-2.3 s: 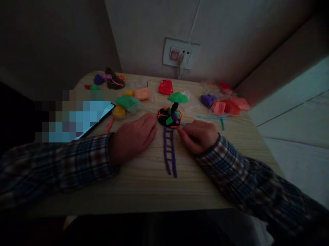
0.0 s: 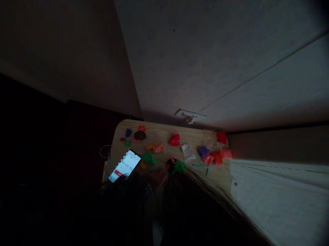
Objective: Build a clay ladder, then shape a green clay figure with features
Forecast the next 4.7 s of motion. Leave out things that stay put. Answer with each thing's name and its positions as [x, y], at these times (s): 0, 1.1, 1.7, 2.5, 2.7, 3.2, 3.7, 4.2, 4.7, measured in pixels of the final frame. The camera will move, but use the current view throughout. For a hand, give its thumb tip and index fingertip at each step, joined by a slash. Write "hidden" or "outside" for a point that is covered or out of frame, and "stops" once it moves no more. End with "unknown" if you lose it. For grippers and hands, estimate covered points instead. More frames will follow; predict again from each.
small purple clay lump: hidden hidden hidden [163, 177] [164, 179] [161, 180] [166, 186] [174, 191] [172, 190]

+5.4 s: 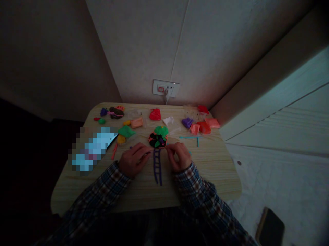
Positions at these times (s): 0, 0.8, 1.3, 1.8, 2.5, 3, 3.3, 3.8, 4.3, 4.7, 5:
small purple clay lump: [148, 153] hidden hidden hidden hidden hidden hidden [145, 149] [153, 159] [152, 156] [145, 150]
left hand: [150, 154]/[153, 150] [147, 150]/[147, 151] [148, 150]/[147, 151] [148, 151]/[148, 153] [148, 151]/[148, 152] [148, 151]/[148, 152] [148, 151]/[148, 152] [149, 151]/[148, 148] [155, 160]/[154, 159] [155, 157]/[152, 156] [149, 151]/[147, 151]
right hand: [169, 149]/[164, 150] [171, 150]/[167, 152] [168, 151]/[165, 153] [167, 153]/[162, 151] [164, 150]/[160, 152] [161, 152]/[157, 152] [161, 151]/[158, 151] [164, 149]/[161, 150] [155, 159]/[155, 158] [160, 156]/[158, 158] [168, 145]/[168, 147]

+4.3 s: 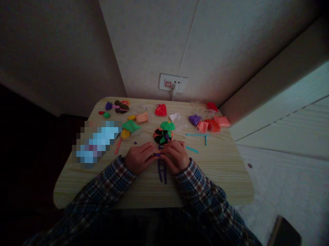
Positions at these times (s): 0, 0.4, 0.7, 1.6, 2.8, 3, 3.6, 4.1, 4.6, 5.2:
small purple clay lump: [157, 154] [156, 152] [150, 145] [149, 144] [148, 144] [148, 144] [148, 144] [149, 145] [151, 147] [156, 155]
left hand: [160, 155]/[159, 155] [160, 153]/[157, 151] [153, 146]/[152, 146] [152, 145]/[151, 145] [151, 145]/[151, 146] [151, 144]/[150, 146] [151, 144]/[150, 145] [152, 145]/[151, 145] [153, 147]/[154, 147] [160, 157]/[156, 155]
right hand: [160, 155]/[160, 155] [165, 152]/[163, 154] [174, 142]/[173, 144] [169, 143]/[171, 147] [170, 146]/[166, 146] [170, 147]/[165, 146] [170, 149]/[169, 150] [168, 146]/[167, 147] [170, 148]/[165, 148] [162, 152]/[159, 153]

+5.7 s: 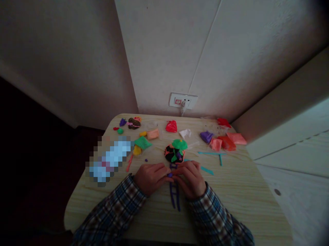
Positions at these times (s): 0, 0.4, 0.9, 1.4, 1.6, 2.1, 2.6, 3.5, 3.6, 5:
small purple clay lump: [170, 176] [171, 171] [169, 172] [164, 168] stops
left hand: [175, 179]/[169, 175] [169, 172]/[172, 169] [171, 174]/[171, 171] [165, 170]/[168, 167] stops
right hand: [174, 173]/[172, 175] [175, 173]/[174, 176] [174, 173]/[172, 173] [187, 167]/[184, 170] [185, 170]/[185, 173] [181, 173]/[179, 175] [182, 176]/[180, 177] [182, 175]/[179, 175] [182, 175]/[180, 176] [183, 178]/[178, 179]

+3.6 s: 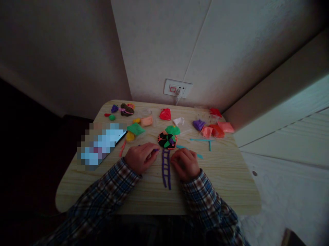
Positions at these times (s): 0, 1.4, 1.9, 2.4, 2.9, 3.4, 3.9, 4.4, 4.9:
small purple clay lump: [155, 150] [156, 150] [155, 150] [162, 157] [162, 160] [162, 161] [160, 157] [157, 153] [156, 153]
left hand: [158, 152]/[159, 150] [158, 152]/[159, 151] [157, 151]/[159, 150] [162, 158]/[165, 156] [165, 160]/[162, 161] [167, 166]/[160, 163] [164, 158]/[161, 157] [161, 155]/[160, 153] [160, 155]/[160, 153]
right hand: [173, 159]/[171, 160] [175, 162]/[169, 163] [178, 160]/[172, 159] [166, 158]/[165, 157] [166, 159]/[165, 161] [165, 159]/[164, 160] [169, 159]/[168, 162] [173, 155]/[168, 157] [177, 160]/[176, 167]

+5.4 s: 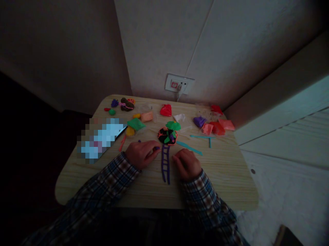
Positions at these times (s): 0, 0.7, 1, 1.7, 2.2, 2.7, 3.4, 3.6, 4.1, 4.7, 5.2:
small purple clay lump: [156, 148] [156, 149] [156, 148] [160, 151] [161, 156] [162, 156] [158, 148] stops
left hand: [159, 150]/[159, 149] [160, 150]/[160, 149] [160, 150]/[160, 149] [162, 153]/[162, 150] [164, 158]/[162, 155] [165, 158]/[164, 155] [160, 151]/[159, 149] stops
right hand: [174, 156]/[173, 162] [168, 158]/[170, 162] [167, 158]/[170, 161] [173, 153]/[171, 156] [164, 157]/[165, 158] [166, 156]/[165, 159] [173, 154]/[173, 162] [172, 156]/[172, 160] [166, 162]/[172, 167] [164, 161]/[171, 165] [168, 159]/[171, 164]

